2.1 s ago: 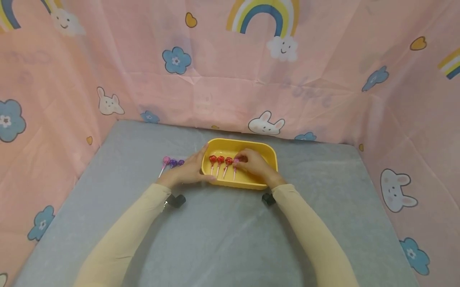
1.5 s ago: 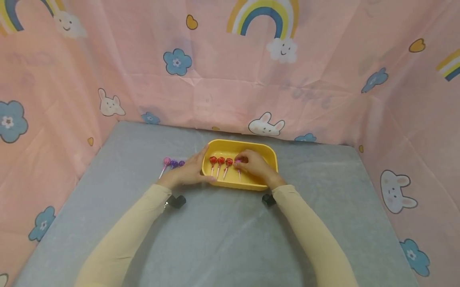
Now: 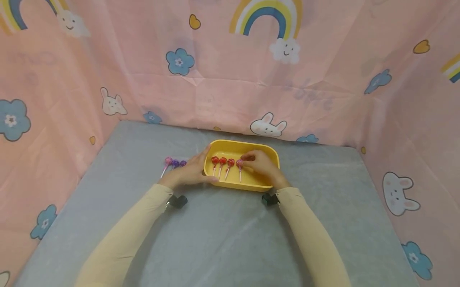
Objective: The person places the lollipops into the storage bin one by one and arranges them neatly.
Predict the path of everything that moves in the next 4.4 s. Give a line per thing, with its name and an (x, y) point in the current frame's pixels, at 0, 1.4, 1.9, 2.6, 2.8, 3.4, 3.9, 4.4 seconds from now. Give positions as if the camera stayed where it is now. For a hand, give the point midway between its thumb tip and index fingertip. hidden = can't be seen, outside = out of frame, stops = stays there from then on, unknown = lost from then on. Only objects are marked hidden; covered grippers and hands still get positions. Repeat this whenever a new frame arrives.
left hand: (221, 161) (221, 162) (216, 160) (189, 150) (183, 150) (177, 158) stops
right hand: (246, 161) (251, 160) (268, 156) (280, 168) stops

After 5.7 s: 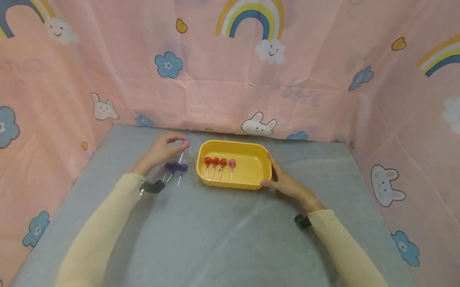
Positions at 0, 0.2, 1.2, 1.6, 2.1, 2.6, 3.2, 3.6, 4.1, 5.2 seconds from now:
pink lollipop: (185, 146) (189, 145) (224, 180) (224, 180) (225, 179) (227, 178) (229, 177) (234, 169) (244, 159) (245, 165)
red lollipop: (208, 163) (208, 163) (209, 154) (210, 152) stops
left hand: (196, 144) (200, 142) (219, 148) (232, 164) (232, 177) (233, 178) (234, 176) (239, 168) (249, 158) (251, 165)

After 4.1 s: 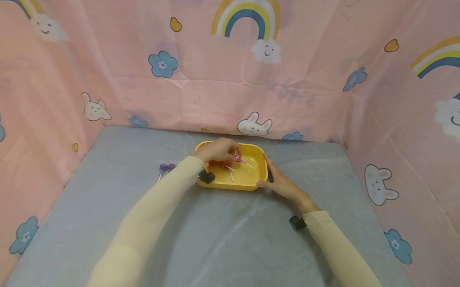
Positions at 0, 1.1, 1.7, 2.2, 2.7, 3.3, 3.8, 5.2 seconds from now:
left hand: (246, 158) (247, 165) (246, 166) (244, 162) (241, 164) (236, 160) (221, 141) (213, 158)

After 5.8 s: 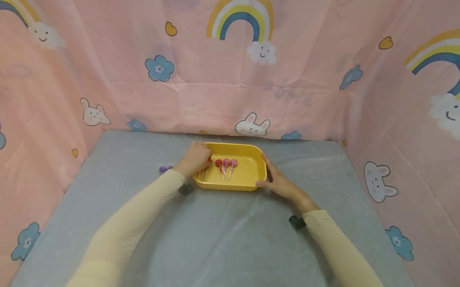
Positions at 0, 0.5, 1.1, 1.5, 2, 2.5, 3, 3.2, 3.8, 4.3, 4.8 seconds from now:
red lollipop: (219, 165) (220, 165) (216, 164) (216, 161) (218, 155) (218, 155) (220, 156) (220, 157) (218, 157) (215, 160) (216, 163)
left hand: (217, 163) (224, 161) (223, 161) (217, 159) (215, 159) (218, 158) (229, 151) (228, 154) (226, 159) (222, 157) (223, 160)

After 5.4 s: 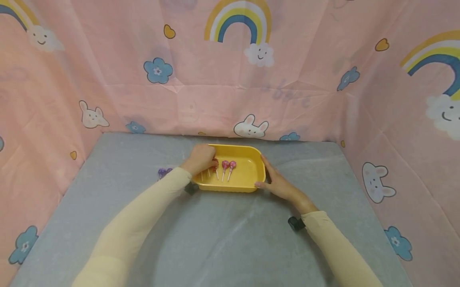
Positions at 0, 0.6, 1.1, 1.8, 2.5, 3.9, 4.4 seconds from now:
left hand: (221, 163) (230, 161) (234, 158) (236, 162) (233, 163) (231, 158) (234, 158)

